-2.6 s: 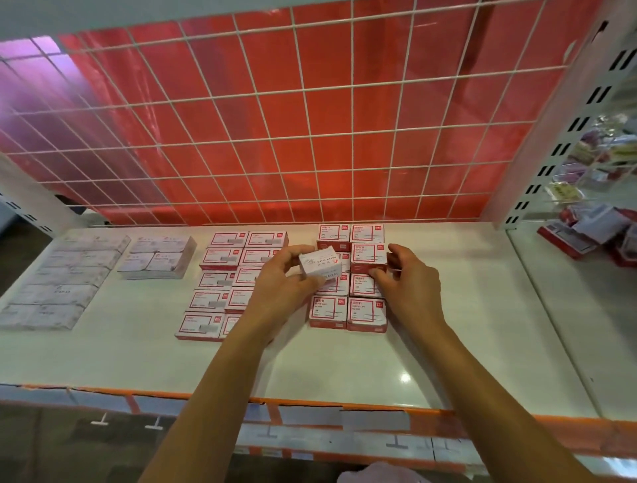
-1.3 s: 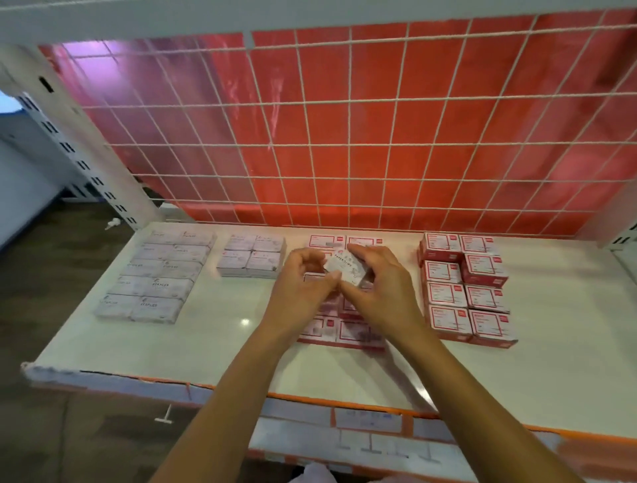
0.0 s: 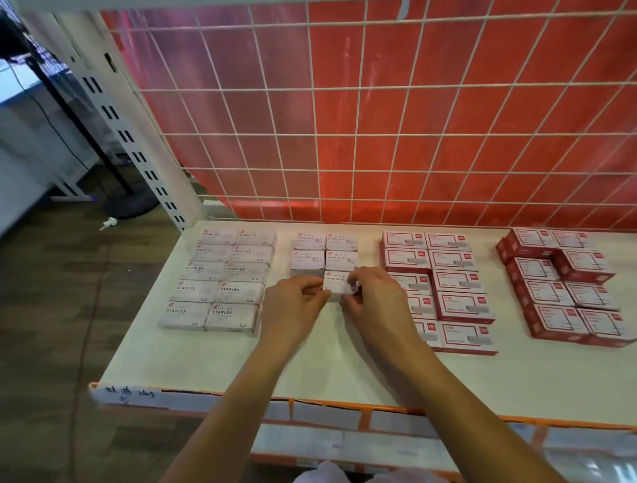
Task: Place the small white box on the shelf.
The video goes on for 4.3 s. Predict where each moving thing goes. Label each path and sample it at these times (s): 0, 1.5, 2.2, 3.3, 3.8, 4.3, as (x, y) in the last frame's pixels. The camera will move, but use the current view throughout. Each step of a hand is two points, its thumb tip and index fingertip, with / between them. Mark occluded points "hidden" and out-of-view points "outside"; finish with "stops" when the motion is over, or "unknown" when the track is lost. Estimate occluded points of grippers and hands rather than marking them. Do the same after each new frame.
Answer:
left hand: (327, 287)/(326, 277) (630, 275)/(635, 230) outside outside outside outside
right hand: (344, 289)/(347, 275) (618, 297)/(630, 268) outside outside outside outside

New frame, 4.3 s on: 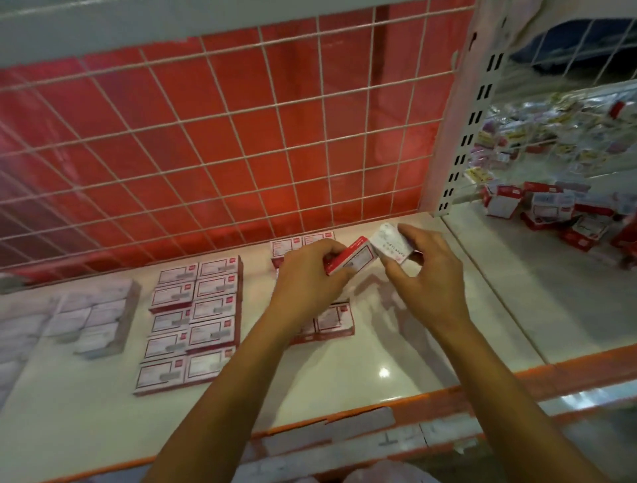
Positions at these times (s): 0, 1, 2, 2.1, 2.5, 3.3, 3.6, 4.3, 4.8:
small white staple box: (391, 243) (228, 298) (205, 311) (203, 312) (187, 317) (55, 345) (30, 354) (45, 352) (52, 349)
flat red and white staple box: (351, 258) (186, 309) (157, 319) (158, 320) (164, 321) stops
left hand: (357, 262)/(352, 245) (177, 305)/(177, 284) (151, 324)/(144, 307) (152, 324)/(146, 306) (156, 325)/(153, 310) (82, 346)/(77, 319) (40, 359)/(36, 326) (40, 355)/(46, 319) (50, 353)/(62, 320)
right hand: (382, 253)/(396, 220) (230, 308)/(241, 268) (205, 322)/(218, 283) (202, 324)/(216, 284) (188, 327)/(204, 287) (80, 377)/(74, 341) (76, 375)/(69, 346) (93, 342)/(98, 311) (88, 343)/(103, 306)

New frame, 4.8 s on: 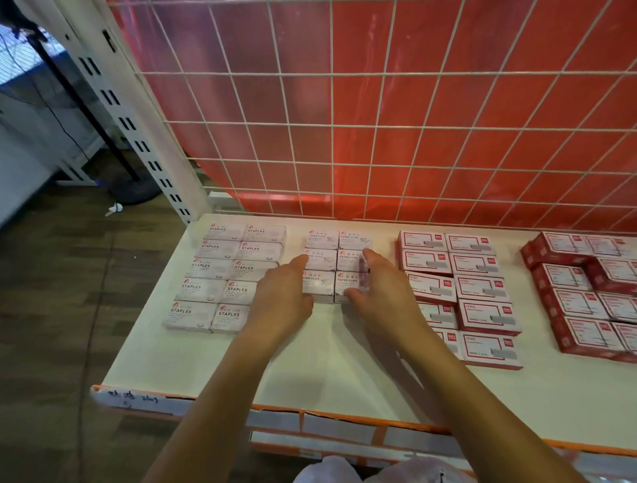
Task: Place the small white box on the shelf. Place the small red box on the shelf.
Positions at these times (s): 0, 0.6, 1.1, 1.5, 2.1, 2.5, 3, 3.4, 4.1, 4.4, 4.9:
left hand: (308, 287)/(313, 256) (313, 255)/(316, 236) (322, 255)/(310, 228) (410, 287)/(418, 266) (451, 292)/(445, 252) (562, 289)/(543, 246) outside outside outside outside outside
right hand: (345, 288)/(354, 254) (354, 247)/(356, 238) (357, 251)/(364, 226) (419, 270)/(411, 249) (491, 291)/(493, 263) (563, 295)/(572, 261) outside outside outside outside outside

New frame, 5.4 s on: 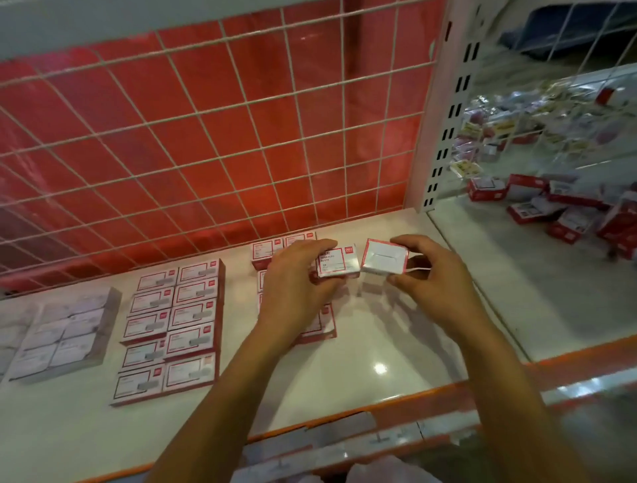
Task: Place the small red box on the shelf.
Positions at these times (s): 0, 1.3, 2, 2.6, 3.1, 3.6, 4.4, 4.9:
small red and white box: (337, 262) (266, 271) stops
small red and white box: (385, 257) (313, 289) (307, 293) (306, 287) stops
left hand: (342, 278)/(332, 237) (274, 282)/(253, 253) (307, 309)/(296, 266) (302, 302)/(288, 265) (304, 301)/(290, 286) (370, 277)/(365, 249) (573, 251)/(598, 208) (603, 226)/(619, 199)
right hand: (385, 277)/(388, 240) (320, 296)/(323, 270) (323, 272)/(320, 269) (308, 295)/(316, 265) (313, 296)/(322, 266) (367, 277)/(377, 245) (622, 254)/outside (603, 237)/outside

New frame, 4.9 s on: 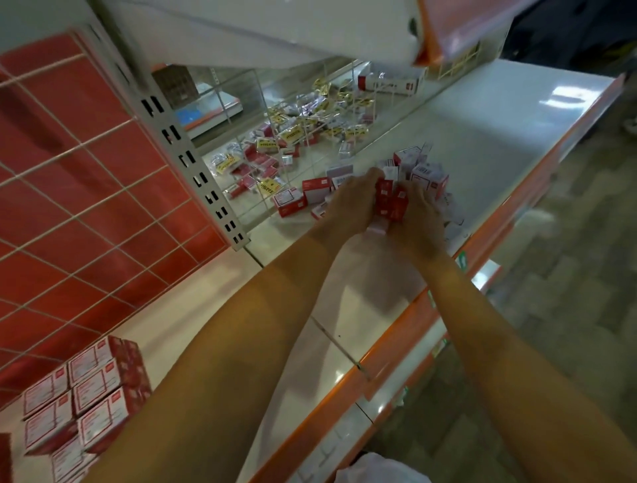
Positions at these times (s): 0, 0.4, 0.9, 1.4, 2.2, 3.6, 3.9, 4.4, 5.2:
small red and white box: (384, 194) (370, 200) (259, 268) (109, 381) outside (34, 479) (49, 463) (38, 470) (40, 469)
small red and white box: (399, 204) (389, 218) (291, 279) (180, 352) (110, 424) (108, 425) (117, 434) (133, 441) (149, 425)
left hand: (376, 205)/(378, 178) (376, 217)/(374, 184) (277, 284)/(262, 235) (141, 384)/(108, 331) outside outside/(24, 437) (59, 476)/(35, 439) (49, 482)/outside outside/(14, 455)
right hand: (377, 216)/(397, 188) (370, 231)/(384, 189) (283, 300)/(278, 255) (182, 380)/(162, 321) (88, 467)/(87, 394) (77, 473)/(80, 400) outside/(92, 423) outside/(114, 435) (119, 480)/(142, 410)

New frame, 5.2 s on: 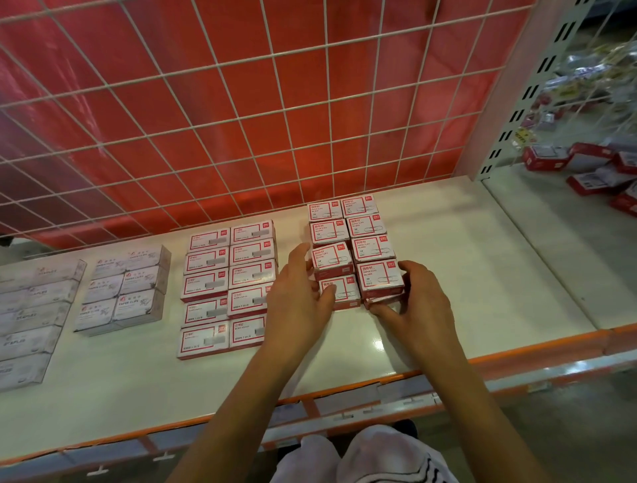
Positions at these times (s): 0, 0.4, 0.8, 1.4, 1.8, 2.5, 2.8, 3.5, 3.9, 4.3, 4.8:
left hand: (343, 279)/(317, 240) (343, 285)/(319, 243) (332, 270)/(317, 241) (357, 284)/(320, 240) (357, 290)/(320, 231) (361, 285)/(331, 242) (348, 263)/(327, 237) (322, 208)/(305, 207) (329, 208)/(304, 192) (332, 209)/(304, 191) (400, 204)/(385, 171)
right hand: (364, 298)/(390, 262) (368, 294)/(383, 262) (386, 290)/(389, 258) (384, 292)/(388, 262) (372, 293)/(386, 266) (364, 289)/(373, 254) (374, 278)/(386, 243) (373, 209)/(372, 197) (353, 211)/(363, 185) (350, 212)/(365, 185) (408, 210)/(411, 189)

